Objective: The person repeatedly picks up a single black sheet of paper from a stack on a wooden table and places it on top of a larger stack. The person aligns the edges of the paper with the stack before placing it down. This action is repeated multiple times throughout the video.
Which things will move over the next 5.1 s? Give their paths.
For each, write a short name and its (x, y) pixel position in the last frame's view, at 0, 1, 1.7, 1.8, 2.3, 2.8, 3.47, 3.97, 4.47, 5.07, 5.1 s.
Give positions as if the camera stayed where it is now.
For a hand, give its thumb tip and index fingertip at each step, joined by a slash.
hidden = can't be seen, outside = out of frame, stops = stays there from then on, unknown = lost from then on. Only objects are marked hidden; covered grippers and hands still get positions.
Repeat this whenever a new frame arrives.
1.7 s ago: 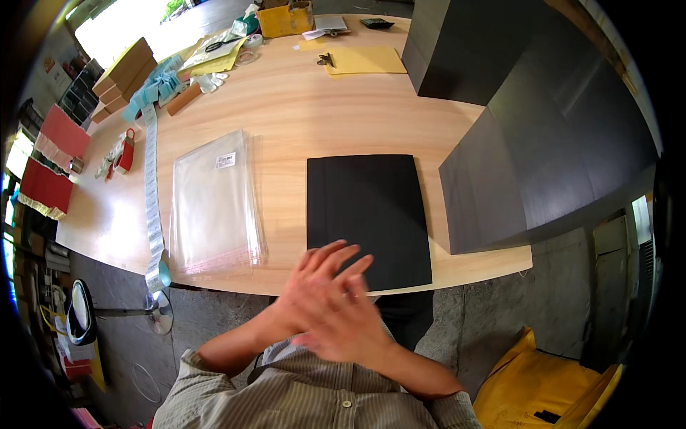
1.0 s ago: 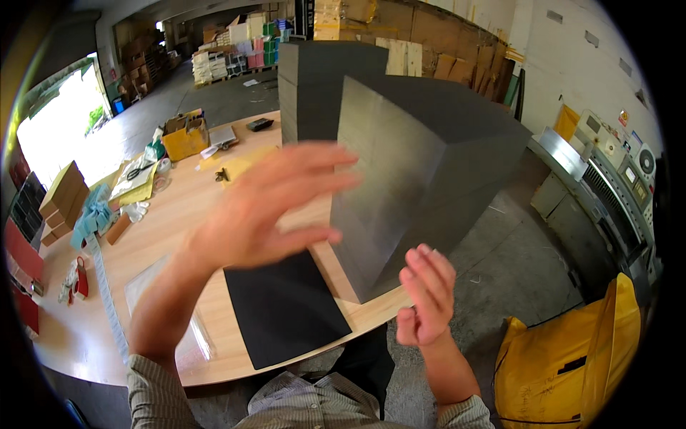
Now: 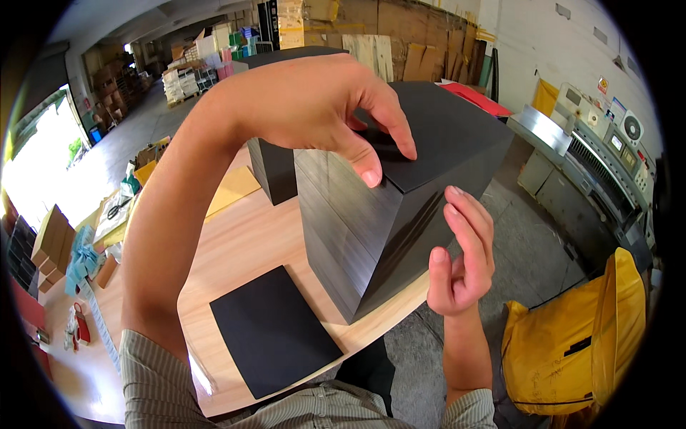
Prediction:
left hand: (370, 183)/(404, 153) (371, 187)/(406, 155) (370, 184)/(405, 153) (370, 184)/(404, 154) (371, 181)/(405, 152) (373, 189)/(409, 154) (381, 190)/(416, 154) (379, 187)/(411, 150) (381, 193)/(412, 154) (382, 188)/(408, 151) (382, 188)/(408, 152)
right hand: (437, 245)/(447, 206) (420, 244)/(429, 202) (411, 238)/(414, 199) unknown

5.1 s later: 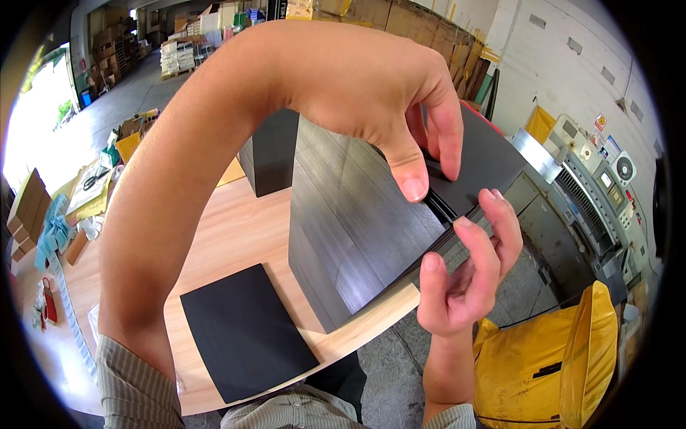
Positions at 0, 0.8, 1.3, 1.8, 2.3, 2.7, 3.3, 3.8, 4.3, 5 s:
bundle of black paper sheets: (478, 153) (476, 143) (477, 136) (477, 142) (476, 148) (470, 163) (474, 160) (475, 152) stops
left hand: (417, 211)/(440, 171) (418, 199)/(436, 171) (407, 208)/(436, 169) (402, 210)/(437, 169) (413, 216)/(455, 181) (425, 216)/(454, 183) (433, 208)/(456, 183) (406, 200)/(443, 170) (398, 207)/(445, 174) (423, 219)/(458, 182)
right hand: (429, 254)/(451, 223) (427, 259)/(453, 226) (410, 256)/(455, 208) (402, 254)/(450, 208) (417, 254)/(463, 201) (422, 252)/(475, 188) (422, 255)/(475, 211) (415, 253)/(454, 213) stops

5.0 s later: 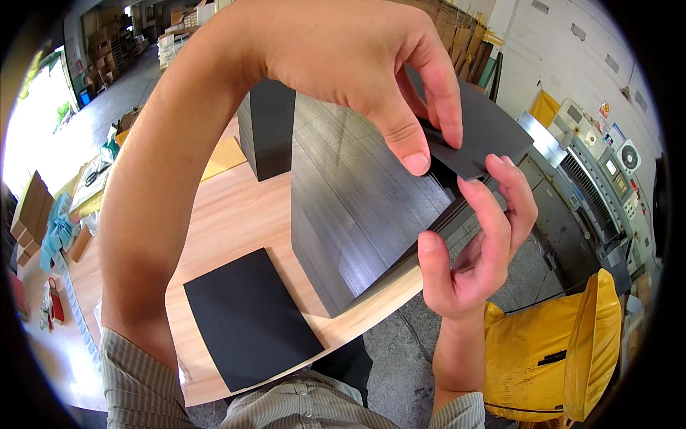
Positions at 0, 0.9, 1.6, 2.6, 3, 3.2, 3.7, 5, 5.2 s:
bundle of black paper sheets: (479, 123) (479, 121) (480, 123) (479, 122) (478, 121) (477, 122) (479, 123) (473, 136) (472, 135)
left hand: (427, 189)/(463, 153) (417, 166)/(450, 141) (399, 175)/(445, 139) (418, 175)/(457, 149) (404, 170)/(442, 140) (399, 177)/(444, 140) (421, 170)/(462, 153) (425, 168)/(455, 142) (420, 186)/(455, 150)
right hand: (416, 229)/(457, 184) (424, 237)/(469, 194) (413, 228)/(458, 180) (423, 233)/(476, 193) (426, 232)/(468, 181) (427, 230)/(467, 177) (426, 227)/(467, 172) (424, 224)/(474, 175) (427, 225)/(474, 170)

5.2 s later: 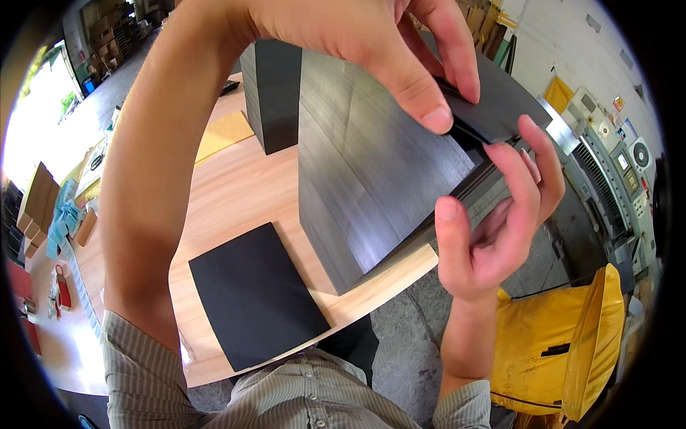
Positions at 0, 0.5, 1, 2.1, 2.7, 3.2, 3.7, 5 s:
bundle of black paper sheets: (495, 94) (500, 92) (501, 86) (501, 81) (498, 76) (500, 79) (499, 78) (501, 64)
left hand: (440, 145)/(477, 110) (442, 143)/(477, 112) (447, 136)/(478, 106) (444, 131)/(479, 105) (438, 121)/(477, 108) (428, 122)/(463, 97) unknown
right hand: (444, 195)/(497, 135) (440, 196)/(494, 139) (440, 196)/(492, 140) (432, 193)/(488, 143) (432, 197)/(487, 162) (430, 196)/(480, 155) (429, 196)/(482, 152) (427, 196)/(466, 159)

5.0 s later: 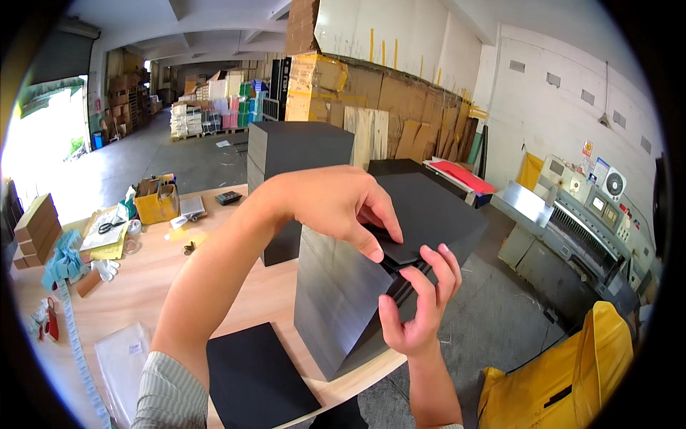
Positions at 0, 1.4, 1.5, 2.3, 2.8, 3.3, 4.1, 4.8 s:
bundle of black paper sheets: (423, 209) (407, 239) (408, 239) (412, 232) (409, 239) (406, 240) (413, 230) (413, 233)
left hand: (371, 260)/(393, 239) (376, 268)/(400, 238) (376, 269)/(402, 239) (376, 268)/(401, 244) (381, 270)/(403, 245) (382, 264)/(402, 244) (371, 266)/(401, 243) (377, 269)/(403, 244)
right hand: (381, 295)/(401, 271) (386, 292)/(411, 248) (386, 293)/(411, 250) (386, 294)/(410, 255) (391, 293)/(417, 249) (389, 291)/(419, 261) (385, 295)/(410, 259) (387, 294)/(411, 256)

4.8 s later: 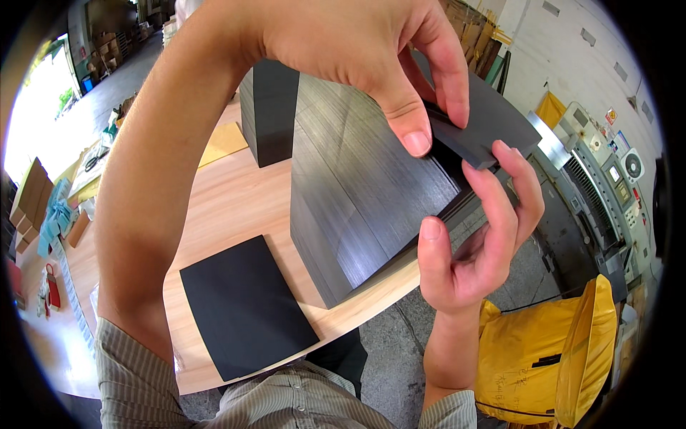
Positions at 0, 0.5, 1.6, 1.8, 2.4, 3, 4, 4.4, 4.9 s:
bundle of black paper sheets: (486, 118) (485, 115) (487, 101) (482, 92) (507, 80) (491, 137) (213, 314) (222, 318) (224, 318)
left hand: (426, 171)/(465, 135) (432, 164)/(465, 135) (404, 163)/(444, 122) (405, 143)/(441, 118) (409, 77)/(446, 61) (401, 361)/(464, 214) (186, 336)/(174, 317) (196, 340)/(186, 322) (198, 339)/(187, 324)
right hand: (428, 218)/(474, 159) (428, 216)/(482, 161) (417, 217)/(456, 170) (407, 213)/(443, 163) (557, 180)/(509, 145) (572, 170)/(566, 147) (250, 306)/(252, 289) (258, 307)/(264, 287) (255, 315)/(262, 288)

